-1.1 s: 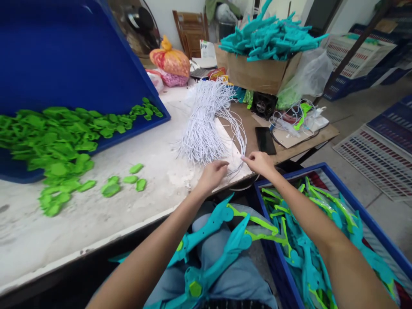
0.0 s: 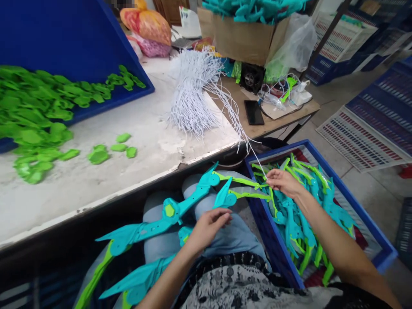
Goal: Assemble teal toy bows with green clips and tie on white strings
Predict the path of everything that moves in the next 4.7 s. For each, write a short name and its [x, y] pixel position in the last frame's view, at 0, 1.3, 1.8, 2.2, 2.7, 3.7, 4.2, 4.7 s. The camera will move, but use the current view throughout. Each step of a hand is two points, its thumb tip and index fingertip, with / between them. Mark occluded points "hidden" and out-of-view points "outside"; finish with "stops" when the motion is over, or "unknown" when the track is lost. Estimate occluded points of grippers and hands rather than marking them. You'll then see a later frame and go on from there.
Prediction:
teal toy bow with green limbs: [185, 239] [189, 245] [191, 245] [193, 244] [192, 249] [204, 250] [203, 246] [203, 246]
single white string: [252, 150] [266, 153] [266, 158] [253, 191] [222, 266] stops
single white string: hidden hidden hidden [245, 134] [245, 134] [263, 147] [257, 152] [251, 168]
left hand: [232, 214]/[232, 213] [268, 206]/[269, 206] [260, 212]/[261, 214] unknown
right hand: [266, 182]/[268, 178] [271, 204]/[269, 204] [269, 206]/[274, 193] [275, 219]/[283, 201] [260, 148]/[258, 145] [265, 183]/[265, 185] [261, 188]/[259, 190] [256, 194]/[257, 179]

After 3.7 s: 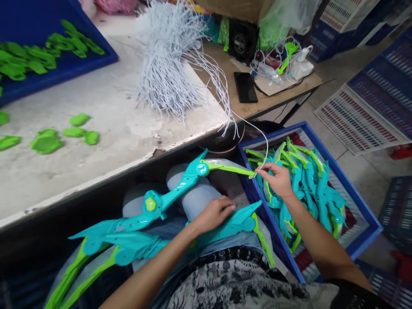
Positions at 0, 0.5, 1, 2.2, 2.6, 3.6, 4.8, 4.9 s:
teal toy bow with green limbs: [151, 204] [151, 205] [150, 205] hidden [157, 210] [172, 192] [179, 193] [177, 193]
small bunch of white strings: [219, 82] [219, 82] [219, 82] [208, 60] [188, 57] outside stops
single white string: [256, 129] [249, 135] [242, 153] hidden [194, 214] [154, 246] [127, 272] [126, 263]
left hand: [236, 205]/[240, 206] [249, 181]/[251, 182] [224, 191]/[222, 199] unknown
right hand: [257, 170]/[258, 171] [254, 175]/[252, 178] [248, 181]/[250, 166] [212, 59]/[213, 61] [183, 47]/[192, 34] [177, 198]/[166, 187] [143, 227]/[138, 218] [143, 225]/[139, 215]

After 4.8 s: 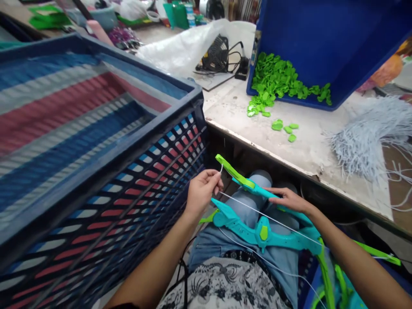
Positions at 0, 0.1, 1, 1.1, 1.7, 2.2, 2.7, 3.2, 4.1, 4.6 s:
teal toy bow with green limbs: [278, 200] [277, 199] [276, 198] [276, 198] [276, 201] [267, 197] [297, 208] [301, 210] [285, 209] [287, 209]
single white string: [267, 217] [269, 212] [270, 214] [270, 214] [271, 215] [264, 212] [257, 218] [271, 227] [275, 232] [275, 231]
left hand: [223, 173]/[220, 176] [224, 166]/[222, 170] [225, 161]/[225, 165] [224, 161]/[224, 164] [225, 160]/[220, 162] [224, 168]/[222, 165] [225, 180]/[221, 175] [224, 178]/[222, 178] [216, 172]/[215, 174] [215, 178]/[217, 178]
right hand: [269, 200]/[261, 188] [270, 199]/[261, 188] [270, 199]/[262, 189] [270, 199]/[262, 189] [269, 202]/[262, 190] [243, 173]/[237, 165] [223, 170]/[224, 174] [216, 188]/[213, 192] [217, 174]/[213, 166] [218, 176]/[215, 178]

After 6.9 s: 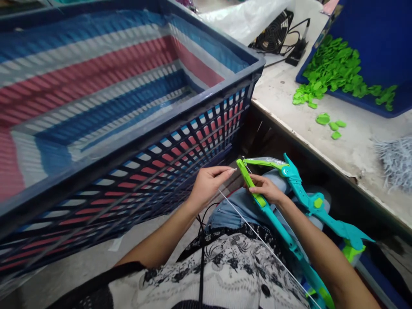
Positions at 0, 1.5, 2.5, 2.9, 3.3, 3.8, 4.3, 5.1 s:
teal toy bow with green limbs: [293, 245] [289, 243] [275, 223] [275, 223] [279, 227] [283, 235] [282, 239] [287, 242]
single white string: [264, 243] [270, 248] [266, 239] [267, 240] [263, 234] [264, 233] [256, 241] [268, 248]
left hand: [235, 171]/[236, 170] [238, 172]/[238, 167] [232, 162]/[227, 165] [234, 163]/[232, 164] [238, 166]/[233, 169] [237, 166]/[236, 168] [234, 178]/[235, 182] [245, 201]/[239, 191]
right hand: [249, 191]/[242, 175] [243, 168]/[241, 168] [235, 166]/[228, 166] [236, 166]/[227, 166] [237, 165]/[230, 163] [238, 165]/[231, 166] [235, 175]/[232, 180] [334, 232]/[344, 222]

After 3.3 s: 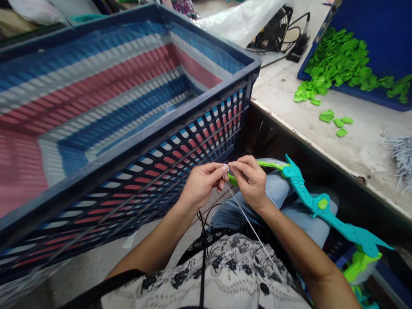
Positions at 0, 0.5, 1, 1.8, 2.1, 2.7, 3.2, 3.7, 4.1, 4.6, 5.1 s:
teal toy bow with green limbs: [323, 204] [323, 204] [323, 204] [322, 205] [321, 203] [322, 205] [321, 196] [319, 197] [320, 195] [323, 196] [333, 202]
teal toy bow with green limbs: [277, 230] [281, 238] [281, 242] [289, 244] [286, 237] [289, 239] [284, 231] [284, 234] [292, 234] [285, 228] [285, 223]
single white string: [257, 237] [259, 236] [253, 243] [259, 221] stops
left hand: [232, 168]/[230, 171] [233, 168]/[233, 170] [231, 180]/[233, 184] [244, 202]/[239, 192] [243, 200]/[240, 187] [285, 255]/[275, 231] [277, 247]/[273, 226] [277, 244]/[294, 226] [304, 244]/[288, 238] [299, 231]/[297, 217] [336, 209]/[315, 198]
right hand: [233, 167]/[225, 165] [234, 167]/[227, 168] [232, 177]/[229, 181] [341, 235]/[353, 225] [332, 227]/[333, 219] [328, 226]/[328, 219] [335, 217]/[333, 209] [329, 216]/[326, 206] [328, 216]/[324, 203] [356, 219]/[364, 209] [375, 250]/[366, 252]

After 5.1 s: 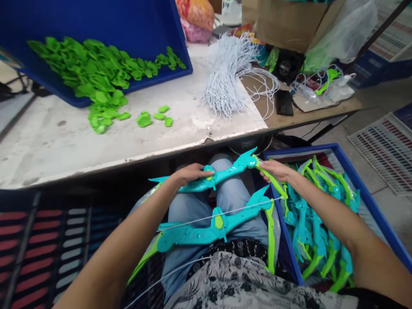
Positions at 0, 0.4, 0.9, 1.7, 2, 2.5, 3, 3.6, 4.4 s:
teal toy bow with green limbs: [209, 176] [208, 173] [205, 191] [215, 191] [207, 176] [205, 189] [205, 185] [207, 192] [204, 194]
left hand: [218, 174]/[210, 178] [217, 173]/[210, 177] [248, 159]/[242, 158] [257, 160]/[253, 164] [246, 146]/[242, 152] [250, 166]/[246, 169] [242, 150]/[239, 158] [251, 164]/[249, 166] [247, 164]/[244, 164]
right hand: [255, 165]/[258, 167] [252, 163]/[252, 161] [249, 162]/[253, 168] [263, 174]/[260, 173] [257, 160]/[257, 162] [260, 164]/[267, 173] [252, 153]/[260, 162] [259, 164]/[266, 168] [255, 165]/[258, 168]

